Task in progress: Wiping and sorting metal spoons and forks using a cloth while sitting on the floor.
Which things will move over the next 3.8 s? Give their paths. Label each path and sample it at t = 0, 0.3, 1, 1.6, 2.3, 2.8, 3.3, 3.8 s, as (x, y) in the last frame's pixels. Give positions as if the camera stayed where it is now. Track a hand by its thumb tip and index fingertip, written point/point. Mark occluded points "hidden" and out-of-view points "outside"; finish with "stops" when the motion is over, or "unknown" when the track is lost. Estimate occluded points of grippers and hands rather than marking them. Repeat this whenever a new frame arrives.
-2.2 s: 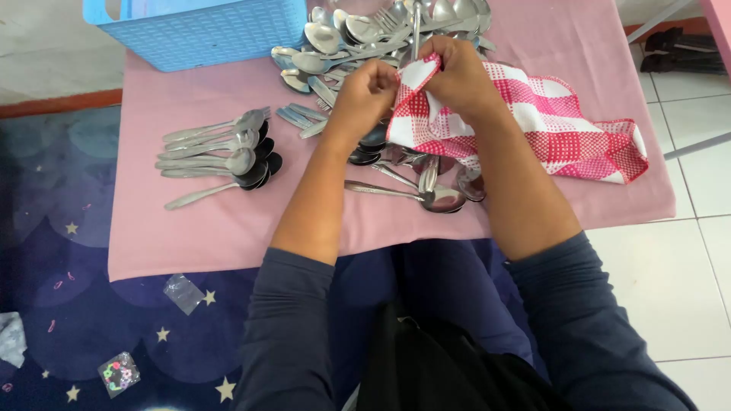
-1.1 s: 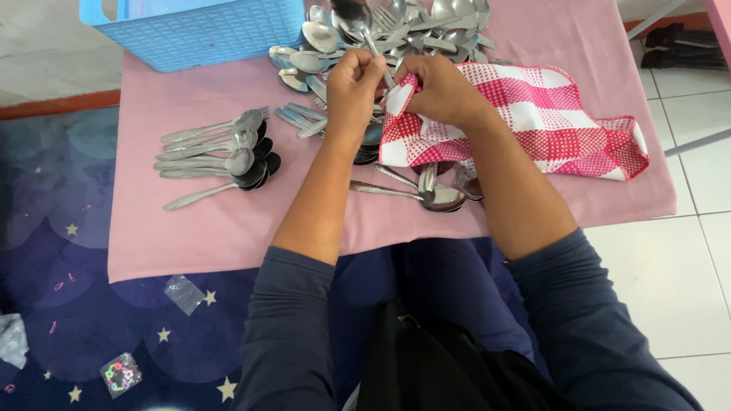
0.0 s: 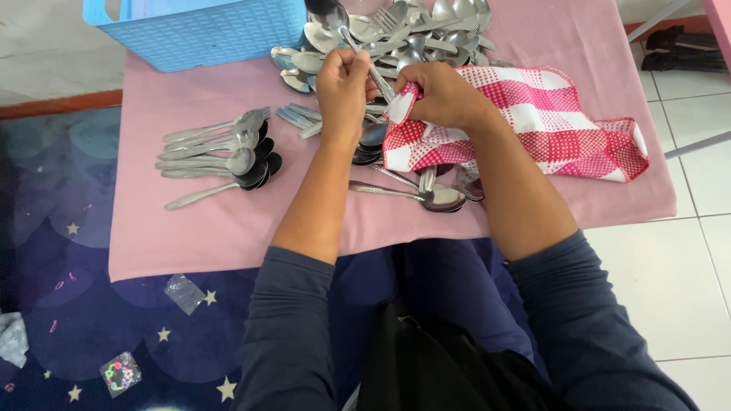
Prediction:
metal spoon: (360, 54) (349, 56) (404, 65) (405, 76) (383, 73) (397, 99) (392, 99) (253, 120)
left hand: (364, 54)/(364, 67) (350, 53)/(350, 63) (406, 97)/(407, 98) (409, 108)/(406, 108) (385, 73)/(387, 80) (411, 102)/(412, 105) (400, 102)/(400, 107) (254, 131)/(247, 146)
right hand: (407, 114)/(397, 104) (404, 113)/(399, 108) (420, 72)/(421, 62) (421, 64)/(423, 54) (440, 40)/(437, 13) (437, 47)/(437, 33) (432, 53)/(429, 45) (449, 30)/(448, 33)

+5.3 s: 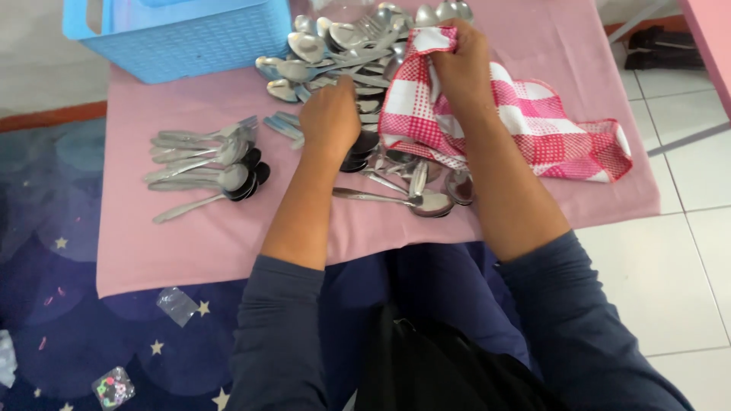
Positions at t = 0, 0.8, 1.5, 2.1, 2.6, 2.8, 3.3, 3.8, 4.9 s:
red and white checkered cloth: (508, 119) (505, 117) (503, 119) (502, 119) (502, 119) (500, 119) (500, 123) stops
metal spoon: (346, 105) (355, 99) (391, 107) (392, 110) (410, 66) (409, 67) (401, 68) (402, 68) (376, 75)
left hand: (336, 110)/(346, 98) (353, 102)/(365, 81) (395, 115)/(406, 96) (397, 110)/(405, 86) (401, 121)/(395, 125) (401, 124)/(410, 111) (391, 105)/(397, 105) (395, 111)/(401, 109) (376, 73)/(379, 82)
right hand: (429, 44)/(427, 41) (436, 42)/(428, 32) (420, 48)/(413, 53) (406, 57)/(401, 53) (419, 39)/(417, 39) (410, 52)/(413, 47) (391, 73)/(405, 71) (399, 62)/(404, 70) (381, 91)/(382, 97)

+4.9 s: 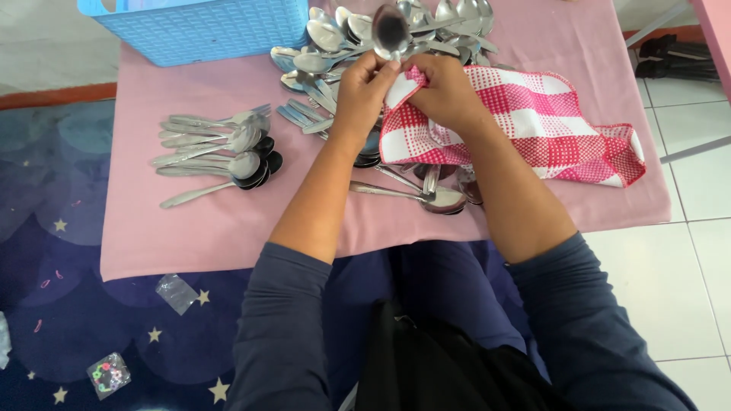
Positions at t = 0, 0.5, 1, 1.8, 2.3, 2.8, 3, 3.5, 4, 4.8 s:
metal spoon: (396, 66) (378, 60) (371, 65) (392, 82) (400, 109) (404, 112) stops
left hand: (398, 64)/(399, 74) (377, 51)/(381, 64) (371, 50)/(370, 65) (403, 62)/(400, 77) (411, 76)/(406, 89) (417, 82)/(410, 91) (417, 85)/(411, 93) (415, 87)/(413, 93) (418, 86)/(412, 94) (416, 81)/(411, 91)
right hand: (400, 83)/(401, 90) (404, 98)/(405, 101) (407, 85)/(412, 79) (424, 61)/(424, 48) (421, 56)/(421, 44) (420, 57)/(423, 48) (423, 55)/(424, 47) (407, 63)/(416, 50) (413, 59)/(415, 50) (419, 54)/(415, 52)

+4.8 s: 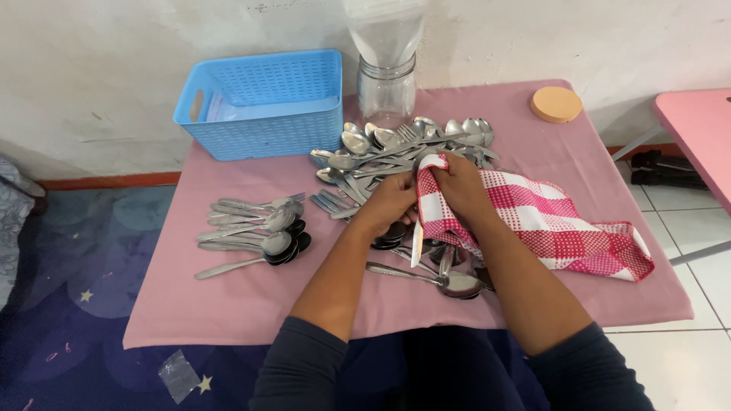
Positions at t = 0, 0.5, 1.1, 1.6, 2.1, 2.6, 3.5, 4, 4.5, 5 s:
metal spoon: (420, 211) (418, 210) (404, 167) (374, 165) (330, 161) (246, 225) (240, 238) stops
metal spoon: hidden hidden hidden hidden (378, 203) (378, 203) (380, 162) (420, 193) (425, 203) (423, 205)
left hand: (430, 185)/(426, 193) (431, 187)/(431, 191) (407, 162)/(408, 166) (362, 152)/(366, 155) (342, 162)/(342, 167) (254, 225)/(248, 212) (384, 167)/(383, 164) (423, 191)/(424, 182) (432, 200)/(433, 192) (428, 201)/(429, 190)
right hand: (431, 165)/(429, 163) (426, 173)/(430, 167) (416, 181)/(415, 176) (420, 178)/(423, 172) (424, 175)/(426, 169) (456, 146)/(457, 146) (473, 135)/(467, 135) (440, 153)/(455, 136) (437, 153)/(435, 159) (421, 165)/(425, 152)

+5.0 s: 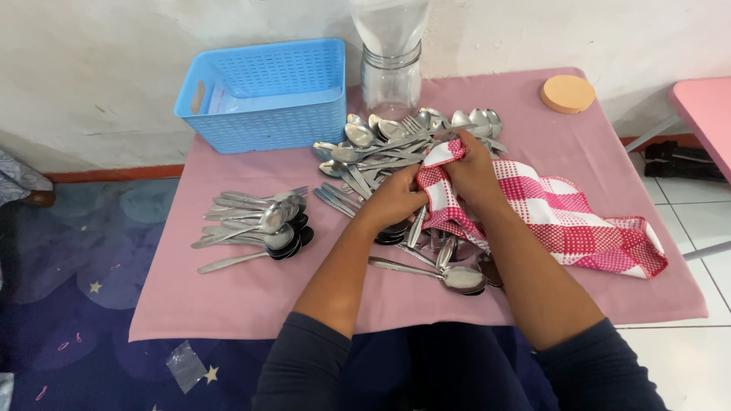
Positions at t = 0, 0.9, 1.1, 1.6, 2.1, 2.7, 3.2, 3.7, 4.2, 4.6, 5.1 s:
metal spoon: (427, 199) (427, 200) (429, 200) (428, 197) (413, 156) (383, 146) (426, 179) (426, 191) (415, 195) (286, 197) (252, 219)
left hand: (432, 194)/(433, 184) (431, 196)/(434, 186) (434, 197)/(438, 186) (432, 195)/(435, 185) (422, 172)/(420, 168) (383, 150)/(386, 151) (427, 182)/(427, 176) (435, 191)/(437, 187) (426, 190)/(425, 186) (275, 198)/(282, 196) (256, 213)/(259, 204)
right hand: (426, 157)/(429, 144) (428, 163)/(434, 164) (437, 153)/(439, 160) (433, 159)/(435, 158) (423, 170)/(424, 168) (409, 193)/(409, 185) (459, 141)/(453, 148) (442, 145)/(445, 147) (466, 137)/(459, 142) (463, 134)/(456, 141) (460, 137)/(454, 144)

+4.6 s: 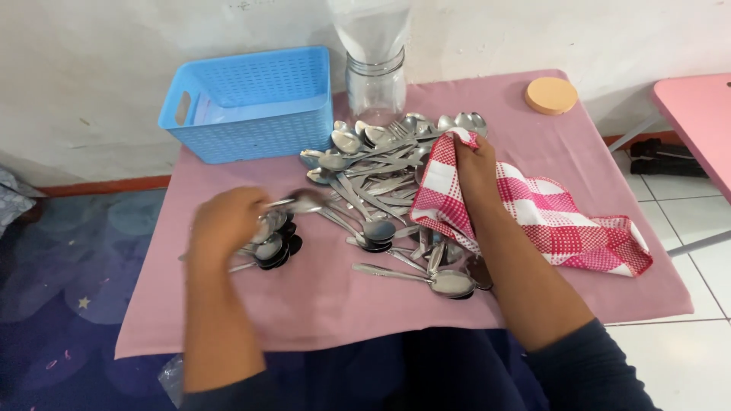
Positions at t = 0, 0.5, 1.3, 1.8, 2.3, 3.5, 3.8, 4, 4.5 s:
metal spoon: (272, 205) (238, 228) (231, 240) (231, 240) hidden hidden hidden hidden hidden
metal spoon: hidden hidden (378, 187) (389, 179) (405, 184) stops
left hand: (262, 207)/(269, 205) (243, 222)/(246, 213) (383, 178)/(381, 172) (398, 179)/(402, 161) (419, 187)/(419, 176) (413, 176)/(415, 174) stops
right hand: (446, 139)/(440, 145) (444, 141)/(438, 148) (439, 143)/(431, 142) (449, 142)/(438, 156) (412, 167)/(422, 158) (414, 161)/(433, 144) (455, 138)/(469, 130) (451, 142)/(471, 127) (417, 164)/(426, 136)

